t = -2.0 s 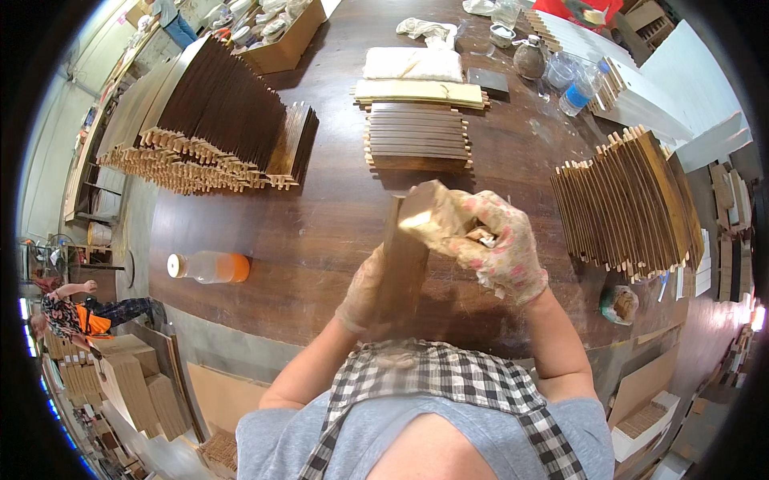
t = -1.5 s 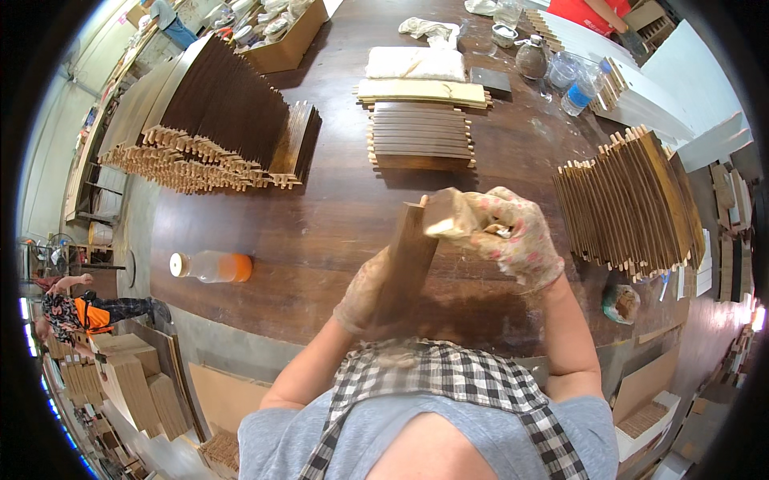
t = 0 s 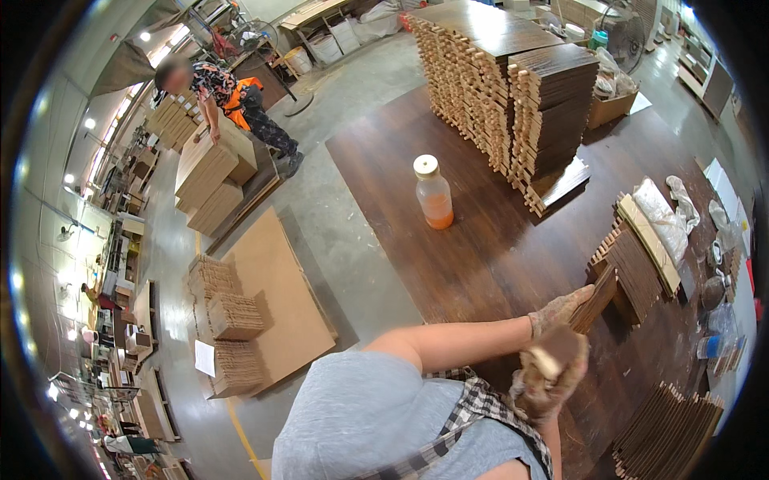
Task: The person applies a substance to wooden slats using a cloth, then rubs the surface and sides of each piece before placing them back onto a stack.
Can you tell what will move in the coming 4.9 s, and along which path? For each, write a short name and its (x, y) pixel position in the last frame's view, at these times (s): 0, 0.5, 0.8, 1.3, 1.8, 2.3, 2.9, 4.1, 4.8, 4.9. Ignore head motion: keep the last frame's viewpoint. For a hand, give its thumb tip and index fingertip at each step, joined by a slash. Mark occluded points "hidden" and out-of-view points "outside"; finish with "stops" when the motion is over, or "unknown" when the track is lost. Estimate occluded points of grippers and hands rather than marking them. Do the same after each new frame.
stained sponge and cloth applicator: (549, 364) (600, 361) (612, 377) (602, 382) (591, 366) (560, 351) (614, 346) (649, 301) (597, 363) (610, 343)
dark wooden slat with dowels: (590, 306) (585, 313) (574, 314) (567, 309) (555, 286) (556, 286) (559, 327) (566, 356) (579, 309) (582, 326)
left hand: (586, 286)/(597, 304) (587, 288)/(601, 309) (581, 300)/(592, 302) (567, 271)/(596, 290) (544, 243)/(575, 274) (543, 241)/(577, 272) (552, 285)/(574, 313) (576, 339)/(578, 363) (586, 281)/(600, 302) (595, 295)/(608, 301)
right hand: (541, 360)/(581, 338) (597, 375)/(618, 347) (610, 394)/(634, 370) (599, 386)/(617, 370) (581, 383)/(604, 359) (563, 373)/(580, 348) (602, 370)/(626, 346) (642, 305)/(660, 300) (590, 366)/(622, 352) (602, 351)/(630, 339)

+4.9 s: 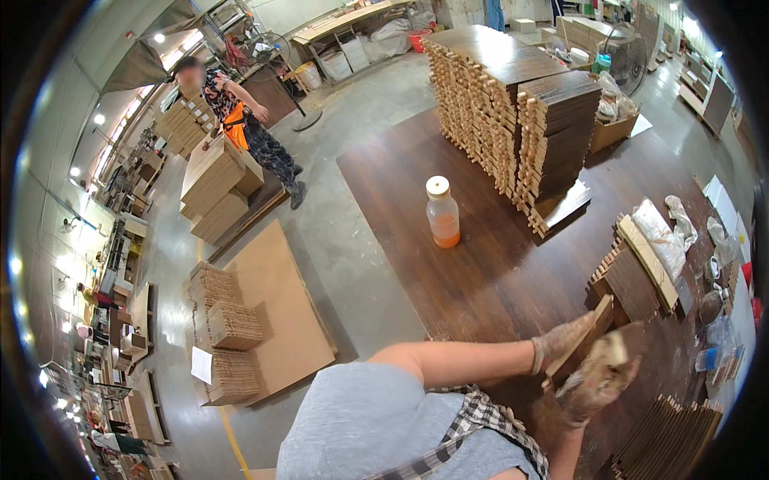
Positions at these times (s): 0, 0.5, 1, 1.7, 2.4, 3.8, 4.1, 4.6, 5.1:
stained sponge and cloth applicator: (608, 356) (601, 395) (589, 394) (595, 390) (600, 404) (606, 372) (589, 386) (591, 376) (592, 394)
dark wooden slat with dowels: (580, 341) (534, 329) (533, 319) (562, 197) stops
dark wooden slat with dowels: (614, 309) (614, 309) (614, 309) (614, 309) (604, 324) (548, 385) (547, 383) (551, 379) (551, 322)
left hand: (593, 312)/(606, 318) (548, 327)/(558, 307) (524, 331)/(540, 296) (555, 210)/(563, 187) (584, 332)/(606, 314) (548, 388)/(567, 358) (547, 386)/(566, 356) (549, 387)/(567, 357) (542, 297)/(569, 312)
right hand: (600, 365)/(627, 353) (592, 399)/(620, 382) (581, 395)/(608, 383) (584, 396)/(607, 388) (590, 407)/(611, 399) (616, 376)/(607, 356) (612, 385)/(592, 365) (598, 383)/(586, 367) (584, 400)/(599, 381)

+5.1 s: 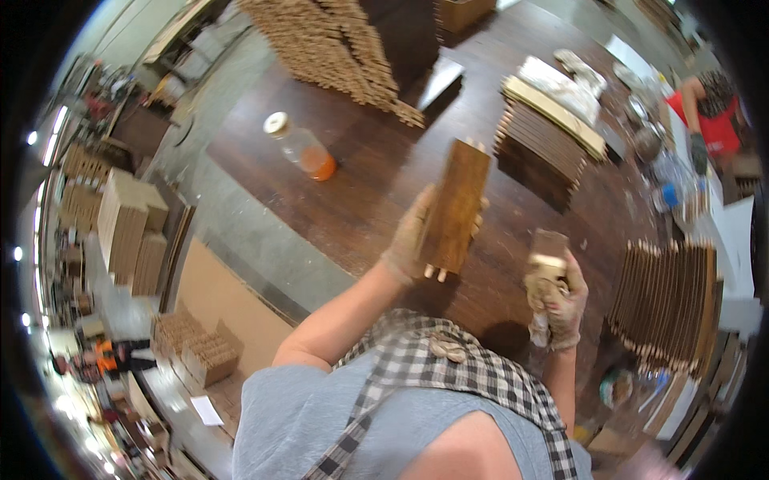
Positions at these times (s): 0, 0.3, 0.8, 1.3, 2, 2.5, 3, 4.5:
stained sponge and cloth applicator: (547, 269) (463, 275) (472, 273) (442, 227) (463, 275) (498, 235) (503, 241) (413, 246)
dark wooden slat with dowels: (455, 208) (467, 203) (458, 204) (490, 254) (468, 216) (469, 221) (409, 245) (415, 249)
left hand: (435, 186)/(477, 191) (436, 181)/(478, 186) (426, 179)/(474, 186) (465, 230)/(494, 230) (464, 198)/(491, 208) (476, 210)/(498, 205) (405, 220)/(436, 223) (424, 223)/(443, 223)
right hand: (540, 278)/(549, 252) (473, 295)/(485, 258) (484, 290)/(493, 256) (451, 236)/(473, 198) (477, 264)/(498, 222) (504, 251)/(513, 216) (501, 258)/(509, 225) (415, 248)/(416, 237)

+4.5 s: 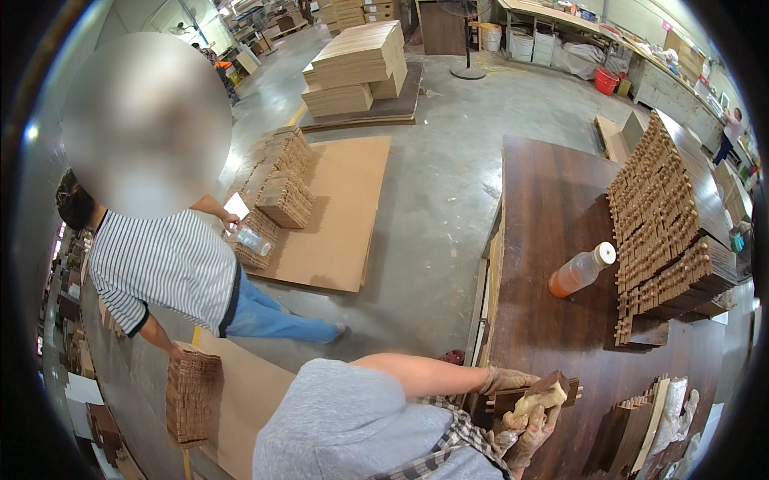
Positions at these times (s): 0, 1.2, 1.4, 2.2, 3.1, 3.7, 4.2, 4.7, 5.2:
stained sponge and cloth applicator: (538, 401) (537, 405) (542, 405) (527, 402) (534, 424) (530, 462) outside outside outside
dark wooden slat with dowels: (529, 397) (528, 397) (529, 398) (532, 399) (524, 396) (566, 394) (557, 424) (531, 465) (535, 464)
left hand: (547, 389)/(552, 402) (545, 386)/(549, 399) (545, 388)/(550, 400) (537, 404)/(548, 405) (533, 376)/(536, 398) (577, 371)/(579, 406) (575, 396)/(574, 434) (552, 443)/(538, 477) (558, 442)/(544, 470)
right hand: (539, 405)/(544, 398) (537, 413)/(543, 398) (534, 415)/(544, 401) (522, 411)/(530, 399) (529, 428)/(529, 422) (523, 478)/(532, 453) outside outside outside

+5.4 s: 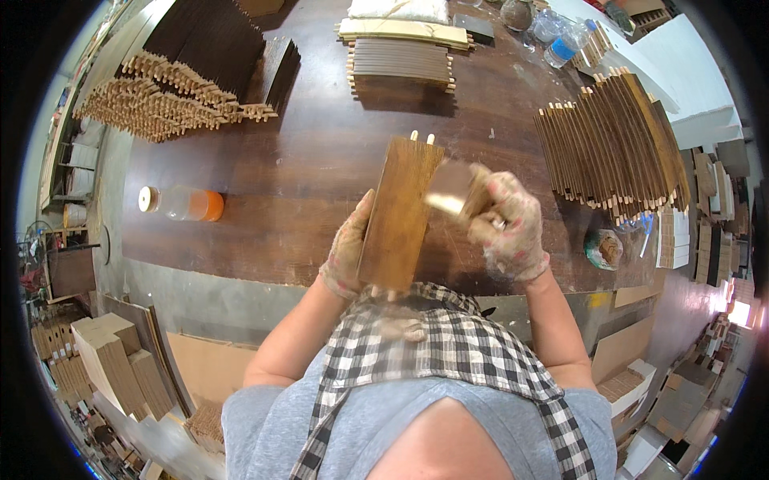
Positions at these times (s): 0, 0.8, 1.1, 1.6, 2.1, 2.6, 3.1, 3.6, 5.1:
stained sponge and cloth applicator: (458, 194) (438, 259) (421, 271) (469, 225) (483, 256) (391, 274) (427, 241) (399, 185) (349, 256)
dark wooden slat with dowels: (400, 214) (381, 188) (358, 188) (350, 215) (372, 237) (350, 206) (340, 202) (376, 237) (292, 223)
left hand: (366, 191)/(409, 193) (349, 172)/(394, 169) (328, 171)/(381, 165) (330, 188)/(373, 172) (341, 205)/(400, 198) (313, 179)/(375, 174) (305, 179)/(370, 167) (358, 206)/(400, 201) (280, 193)/(303, 170)
right hand: (471, 221)/(471, 172) (439, 258)/(439, 227) (440, 272)/(438, 242) (469, 251)/(475, 198) (477, 277)/(482, 223) (418, 292)/(408, 248) (446, 262)/(444, 222) (427, 207)/(428, 160) (343, 253)/(318, 215)

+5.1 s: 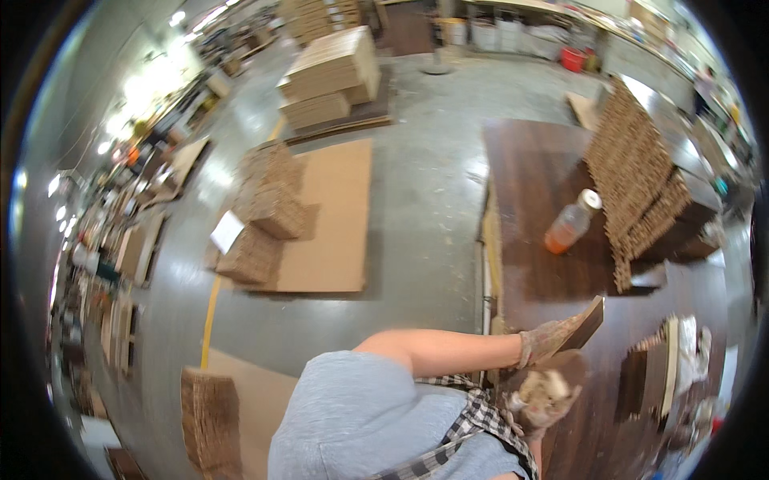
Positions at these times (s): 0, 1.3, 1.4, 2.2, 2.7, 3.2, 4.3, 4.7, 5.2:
stained sponge and cloth applicator: (547, 385) (590, 376) (620, 395) (568, 421) (562, 426) (569, 436) (603, 439) (608, 436) (595, 426)
dark wooden slat with dowels: (570, 336) (559, 340) (558, 341) (638, 298) (645, 270) (654, 284) stops
dark wooden slat with dowels: (634, 382) (634, 382) (634, 382) (634, 382) (634, 382) (635, 383) (576, 400) (572, 396) (594, 382)
left hand: (583, 319)/(594, 331) (580, 328)/(585, 333) (574, 337)/(579, 333) (613, 308)/(637, 288) (630, 274)/(643, 259) (611, 376)/(638, 379) (589, 372)/(583, 405) (584, 373)/(576, 398) (609, 350)/(608, 384)
right hand: (548, 379)/(580, 360) (585, 380)/(605, 368) (615, 395)/(621, 390) (557, 424)/(577, 423) (554, 426)/(565, 428) (557, 439)/(575, 441) (587, 453)/(613, 444) (596, 448)/(618, 437) (579, 442)/(604, 433)

